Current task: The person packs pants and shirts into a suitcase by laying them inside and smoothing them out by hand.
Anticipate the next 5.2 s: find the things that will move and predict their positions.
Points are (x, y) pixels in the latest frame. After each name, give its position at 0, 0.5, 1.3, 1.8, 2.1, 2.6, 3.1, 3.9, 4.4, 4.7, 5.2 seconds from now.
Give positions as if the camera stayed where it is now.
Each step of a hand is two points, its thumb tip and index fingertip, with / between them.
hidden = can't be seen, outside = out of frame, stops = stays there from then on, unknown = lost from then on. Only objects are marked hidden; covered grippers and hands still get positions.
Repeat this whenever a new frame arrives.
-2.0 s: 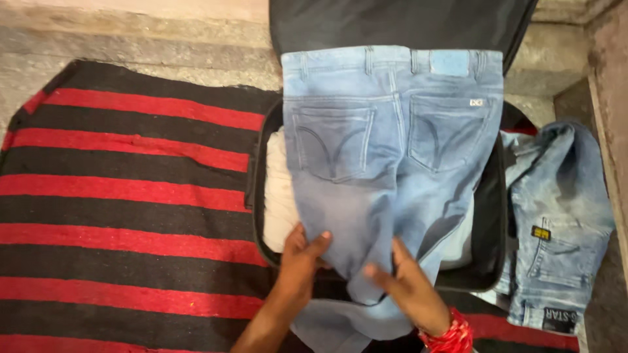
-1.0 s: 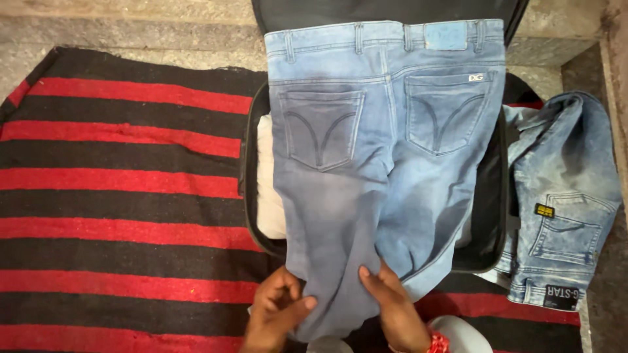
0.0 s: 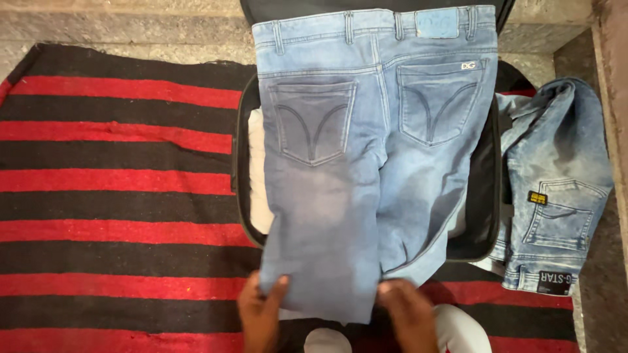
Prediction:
light blue DG jeans: (375, 167) (375, 169) (381, 171) (380, 177) (373, 177) (379, 174) (380, 179) (376, 187) (376, 195) (373, 200) (371, 212)
left hand: (286, 278)/(280, 277) (350, 318)/(353, 295) outside (405, 313)/(399, 280) (385, 345)/(365, 332) (354, 285)/(357, 261) (330, 292)/(349, 263) (320, 276)/(345, 254) (328, 284)/(353, 230) (321, 264)/(346, 237) (326, 306)/(338, 252)
right hand: (370, 297)/(374, 299) (419, 280)/(429, 273) (437, 289)/(437, 282) (455, 283)/(439, 274) (459, 286)/(454, 274) (417, 271)/(440, 246) (416, 289)/(402, 262) (434, 294)/(405, 254) (394, 290)/(393, 238) (399, 278)/(384, 244) (396, 318)/(397, 263)

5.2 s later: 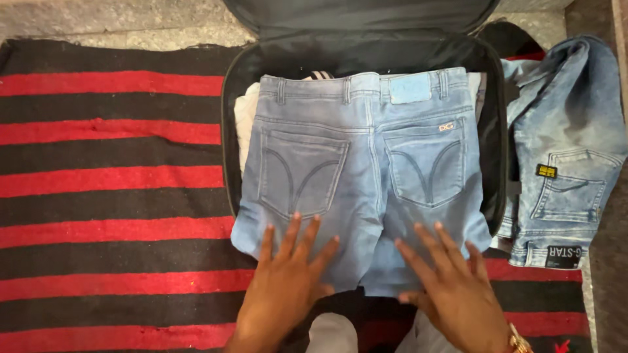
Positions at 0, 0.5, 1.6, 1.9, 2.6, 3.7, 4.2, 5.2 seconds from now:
light blue DG jeans: (367, 194) (366, 197) (364, 220) (366, 215) (369, 178) (375, 155) (374, 160) (372, 162)
left hand: (328, 292)/(336, 238) (318, 266)/(342, 240) (313, 310)/(302, 256) (306, 175)/(284, 140) (291, 127)/(271, 123) (293, 92)/(271, 86) (290, 84)/(270, 84) (326, 88)/(314, 78)
right hand: (400, 299)/(397, 244) (421, 272)/(387, 234) (469, 290)/(431, 251) (429, 159)/(445, 135) (454, 103)/(468, 95) (479, 76)/(487, 66) (475, 74)/(489, 68) (417, 109)/(448, 66)

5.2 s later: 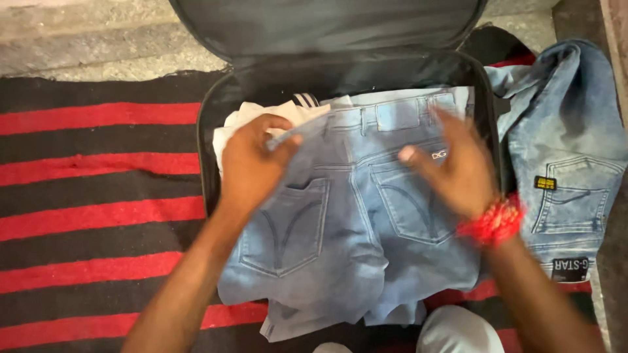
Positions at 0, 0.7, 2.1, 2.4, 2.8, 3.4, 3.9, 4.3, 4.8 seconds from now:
light blue DG jeans: (355, 218) (408, 250) (342, 152) (342, 155) (334, 169) (340, 174) (337, 156) (341, 159) (342, 159)
left hand: (300, 139)/(287, 127) (275, 123)/(281, 122) (279, 172)/(267, 159) (326, 240)/(300, 207) (312, 250)/(320, 215) (310, 230)/(319, 224) (222, 277)/(219, 268) (342, 327)/(333, 318) (361, 310)/(354, 285)
right hand: (403, 155)/(434, 106) (427, 243)/(438, 200) (393, 199)/(415, 175) (393, 227)/(407, 205) (356, 249)/(369, 208) (391, 220)/(384, 204) (463, 238)/(473, 219) (365, 301)/(384, 289) (451, 276)/(447, 265)

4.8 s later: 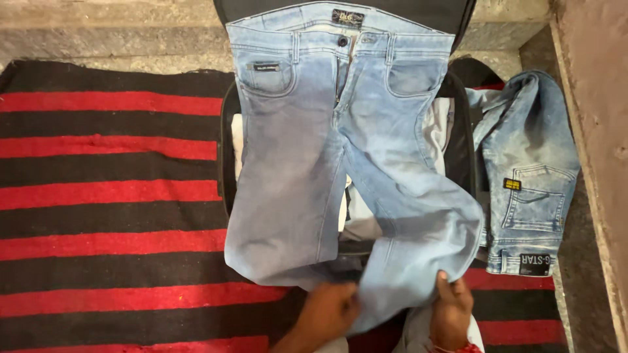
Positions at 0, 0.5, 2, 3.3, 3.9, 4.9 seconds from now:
light blue DG jeans: (348, 159) (346, 170) (350, 175) (345, 174) (346, 171) (339, 125)
left hand: (357, 298)/(352, 276) (374, 314)/(377, 307) (278, 311)/(274, 295) (339, 260)/(343, 219) (318, 199)/(305, 172) (299, 27)/outside
right hand: (442, 274)/(438, 265) (440, 274)/(431, 269) (329, 323)/(331, 290) (343, 256)/(341, 225) (393, 169)/(394, 153) (382, 33)/(391, 6)

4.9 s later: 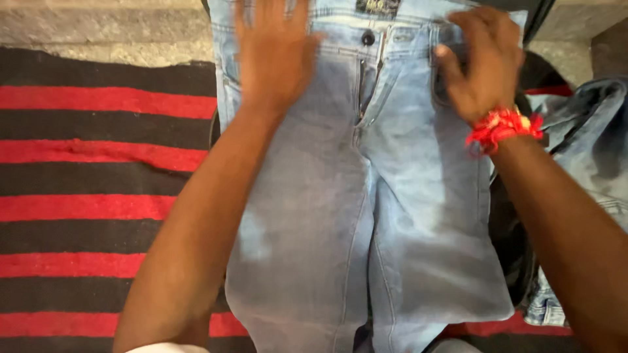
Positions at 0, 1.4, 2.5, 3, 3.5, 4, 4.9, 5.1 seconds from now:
light blue DG jeans: (367, 176) (369, 174) (583, 202) outside hidden hidden outside (601, 247)
left hand: (322, 34)/outside (223, 35)/(212, 57) (388, 109)/(395, 105) unknown
right hand: (441, 50)/(463, 13) (488, 59)/(538, 30) unknown

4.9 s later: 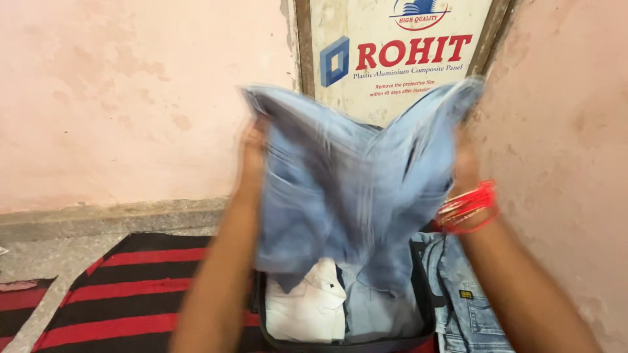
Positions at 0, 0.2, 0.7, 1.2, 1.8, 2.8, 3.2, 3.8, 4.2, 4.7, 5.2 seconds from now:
light blue DG jeans: (355, 196) (352, 236) (447, 187) (372, 230) (607, 319) (568, 320) (479, 299) (475, 292) (475, 292) (480, 285) (480, 288)
left hand: (295, 117)/(292, 106) (355, 168)/(350, 149) (402, 235)/(405, 204) (422, 206)/(416, 182) outside/(476, 277) (518, 302)/(494, 250) (441, 336)/(434, 332) outside outside outside/(433, 350) outside/(430, 349)
right hand: (382, 87)/(369, 83) (334, 93)/(326, 91) (341, 101)/(335, 98) (467, 265)/(429, 251) outside/(605, 263) outside/(548, 348) (521, 289)/(562, 290) (491, 330)/(513, 318) (507, 330)/(547, 324) (511, 324)/(539, 318) (469, 342)/(487, 316)

